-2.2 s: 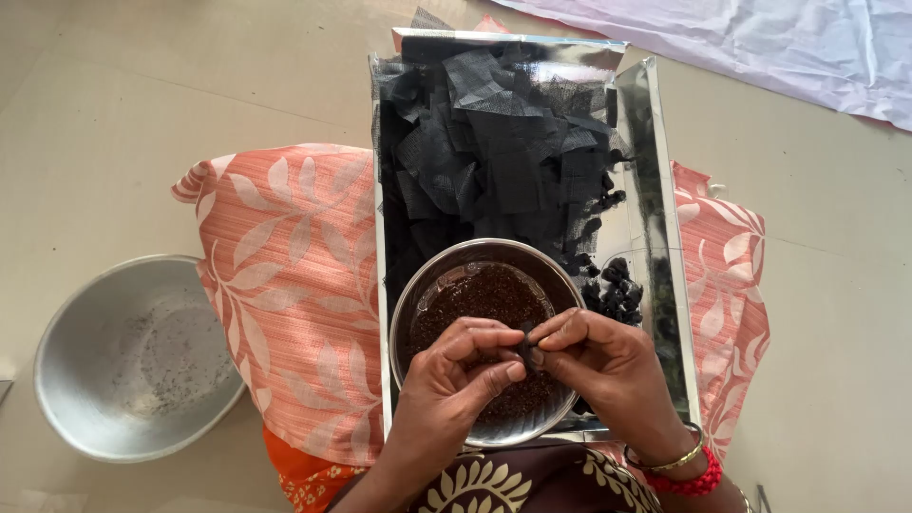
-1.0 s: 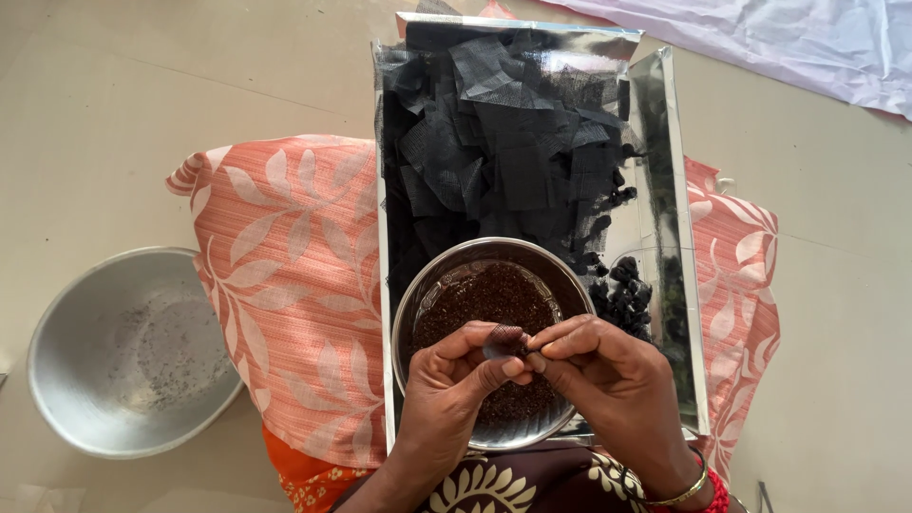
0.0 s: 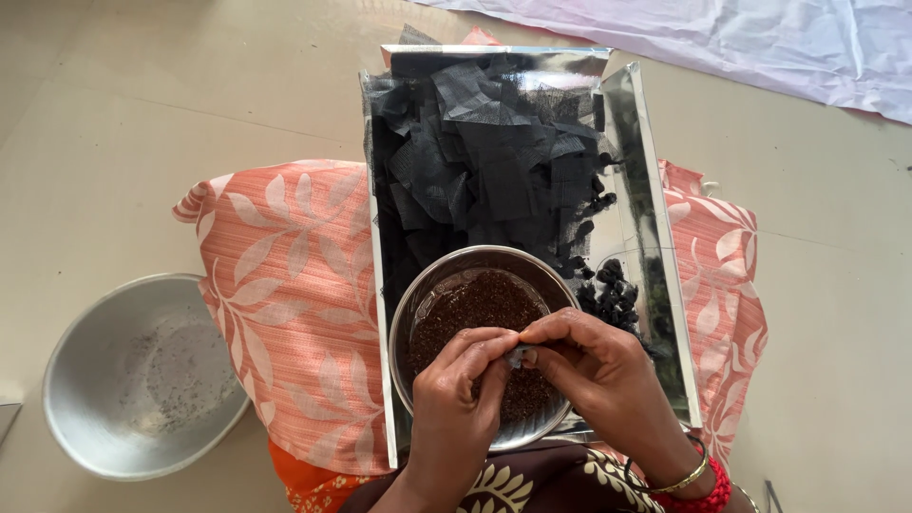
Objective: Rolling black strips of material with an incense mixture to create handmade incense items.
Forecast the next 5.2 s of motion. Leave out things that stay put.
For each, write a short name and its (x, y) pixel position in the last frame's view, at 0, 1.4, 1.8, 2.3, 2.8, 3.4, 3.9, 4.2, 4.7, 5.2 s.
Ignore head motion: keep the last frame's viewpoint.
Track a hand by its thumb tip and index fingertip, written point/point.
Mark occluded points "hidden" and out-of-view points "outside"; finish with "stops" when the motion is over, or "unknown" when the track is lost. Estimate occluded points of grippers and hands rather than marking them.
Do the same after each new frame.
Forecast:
left hand: (507, 356)/(515, 338) (500, 359)/(503, 349) (507, 365)/(512, 356) (507, 370)/(511, 361) (513, 378)/(507, 366) (509, 363)/(518, 356) (511, 368)/(518, 355) (517, 375)/(517, 355) (498, 349)/(517, 355) (522, 399)/(533, 367)
right hand: (534, 358)/(527, 343) (517, 389)/(507, 348) (531, 367)/(526, 353) (530, 362)/(515, 352) (528, 360)/(516, 364) (529, 363)/(528, 351) (530, 367)/(526, 356) (534, 365)/(527, 366) (532, 366)/(531, 356) (537, 371)/(532, 374)

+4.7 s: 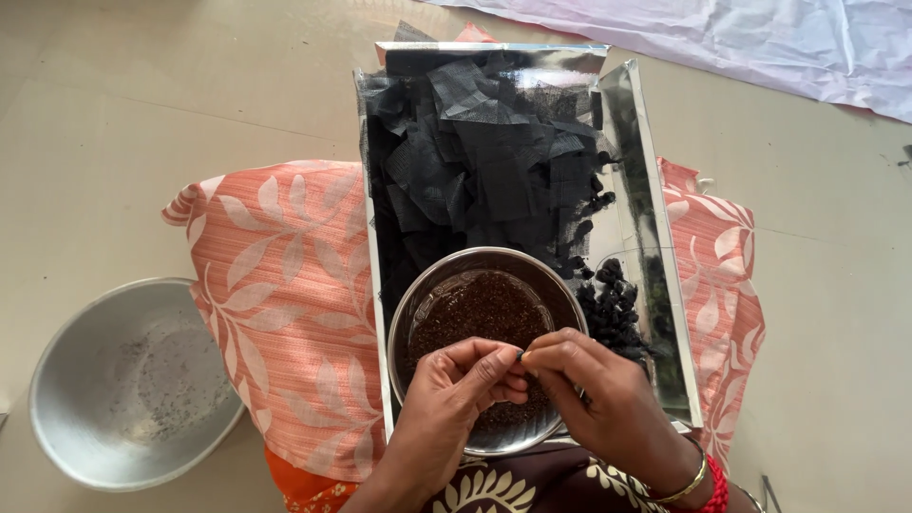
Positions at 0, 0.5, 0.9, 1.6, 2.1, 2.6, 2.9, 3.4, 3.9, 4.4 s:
left hand: (501, 352)/(520, 357) (526, 403)/(537, 371) (496, 348)/(521, 357) (519, 378)/(518, 360) (514, 378)/(522, 370) (504, 351)/(511, 332) (518, 367)/(529, 360) (532, 361)/(530, 318) (504, 360)/(510, 338) (456, 321)/(476, 301)
right hand: (537, 369)/(535, 359) (541, 373)/(535, 377) (539, 370)/(539, 358) (540, 373)/(534, 371) (533, 380)/(531, 375) (537, 375)/(537, 365) (545, 372)/(545, 361) (604, 349)/(597, 333) (523, 225)/(512, 189) (525, 307)/(509, 278)

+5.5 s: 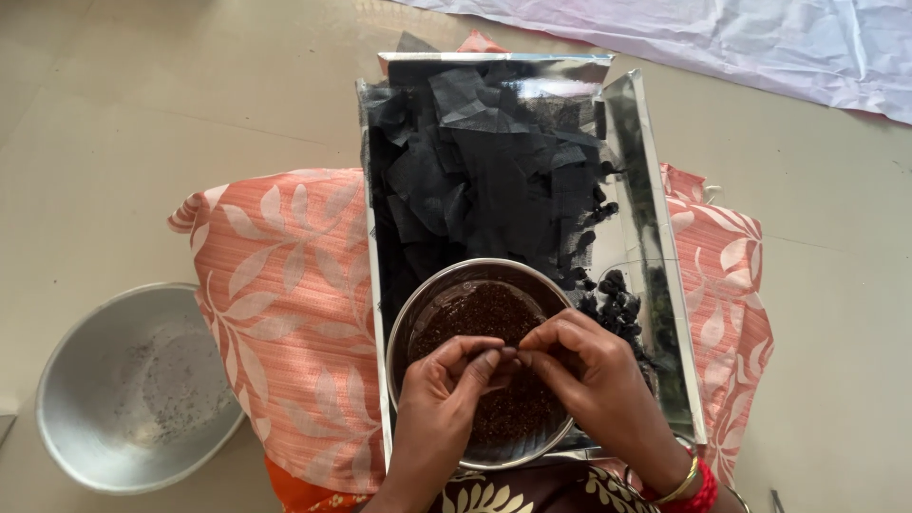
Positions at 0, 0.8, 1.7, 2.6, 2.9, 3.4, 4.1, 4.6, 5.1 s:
small black paper wrapper: (513, 359) (496, 372) (488, 354) (499, 365) (500, 372) (501, 371) (502, 372) (507, 362) (517, 371)
left hand: (493, 354)/(508, 345) (473, 356)/(491, 346) (467, 352)/(486, 339) (475, 356)/(494, 345) (483, 357)/(508, 351) (484, 360)/(507, 353) (484, 364)/(490, 356) (496, 371)/(498, 363) (492, 372)/(506, 356)
right hand: (525, 362)/(522, 356) (528, 388)/(522, 376) (525, 393)/(520, 380) (538, 365)/(526, 345) (525, 390)/(512, 365) (516, 388)/(513, 373) (529, 376)/(525, 369) (518, 379)/(514, 374) (536, 377)/(532, 371)

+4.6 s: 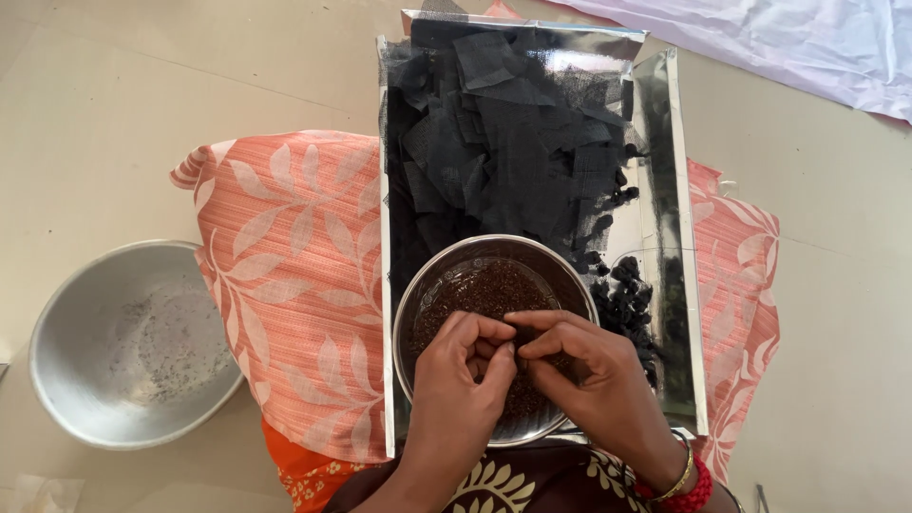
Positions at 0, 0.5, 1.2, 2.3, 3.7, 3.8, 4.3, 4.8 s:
small black paper wrapper: (522, 342) (532, 351) (535, 342) (536, 350) (546, 366) (548, 368) (524, 358) (556, 375)
left hand: (511, 350)/(513, 342) (508, 350)/(522, 336) (516, 353)/(525, 341) (526, 360)/(536, 350) (532, 373)/(542, 361) (533, 376)/(545, 365) (524, 364)/(522, 356) (555, 401)/(553, 389)
right hand: (532, 360)/(528, 354) (550, 359)/(547, 352) (543, 361)/(545, 358) (549, 352)/(542, 346) (560, 371)/(557, 367) (560, 367)/(558, 370) (554, 389)/(525, 344) (557, 386)/(563, 381)

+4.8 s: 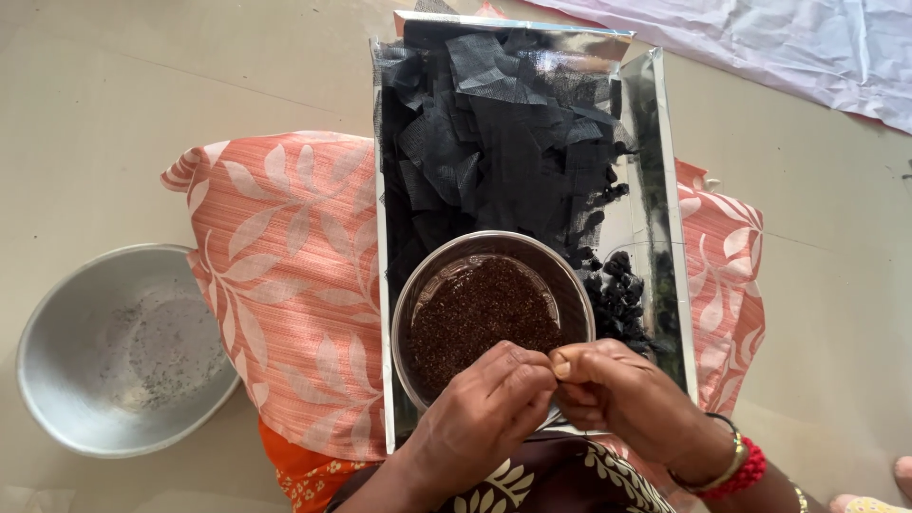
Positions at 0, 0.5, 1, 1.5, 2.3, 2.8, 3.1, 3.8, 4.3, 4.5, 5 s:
small black paper wrapper: (551, 368) (522, 362) (551, 378) (516, 354) (555, 376) hidden hidden hidden hidden hidden hidden
small black paper wrapper: hidden hidden hidden hidden hidden hidden hidden (583, 263) (481, 317) (480, 316) (497, 339)
left hand: (552, 393)/(550, 380) (519, 366)/(508, 353) (543, 397)/(539, 391) (518, 364)/(501, 346) (549, 391)/(543, 365) (544, 385)/(553, 352) (529, 364)/(534, 338) (512, 324)/(523, 315) (466, 309)/(473, 308) (466, 315)/(479, 300) (484, 329)/(503, 318)
right hand: (554, 379)/(559, 374) (565, 390)/(526, 336) (563, 371)/(583, 399) (544, 388)/(523, 343) (564, 382)/(576, 409) (574, 372)/(595, 400) (606, 280)/(620, 256) (601, 254)/(592, 241) (526, 325)/(520, 306) (514, 376)/(497, 360) (536, 353)/(530, 341)

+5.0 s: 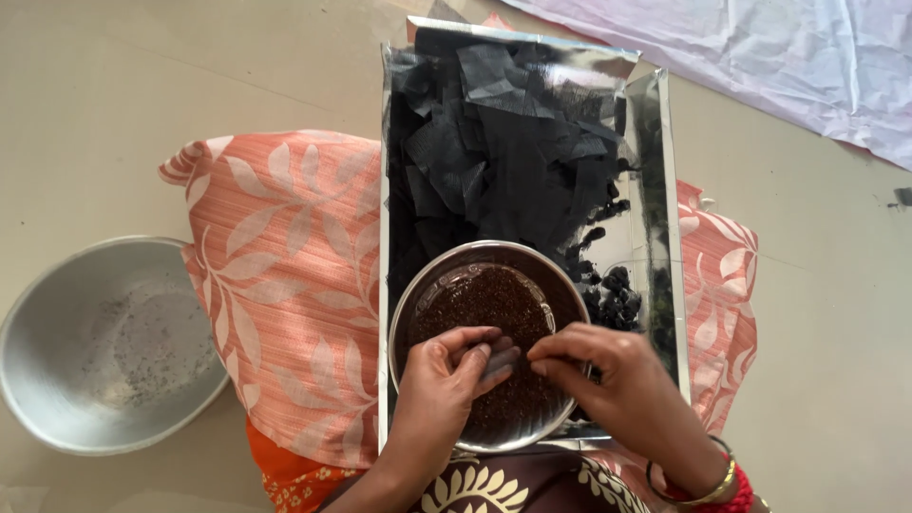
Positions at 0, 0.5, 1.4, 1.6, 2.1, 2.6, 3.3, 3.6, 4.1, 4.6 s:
small black paper wrapper: (497, 353) (512, 360) (512, 356) (514, 356) (493, 343) (502, 355) (516, 362) (518, 361) (509, 360) (514, 345)
left hand: (486, 342)/(504, 333) (505, 347)/(525, 343) (496, 342)/(515, 337) (495, 343)/(515, 338) (478, 333)/(495, 321) (488, 339)/(506, 329) (502, 348)/(519, 339) (503, 346)/(517, 344) (497, 350)/(509, 349) (516, 356)/(515, 324)
right hand: (537, 370)/(532, 357) (540, 357)/(522, 339) (555, 355)/(543, 325) (541, 386)/(528, 340) (526, 384)/(525, 377) (528, 367)/(527, 350) (533, 379)/(525, 349) (535, 384)/(523, 351) (522, 378)/(512, 349) (537, 358)/(531, 346)

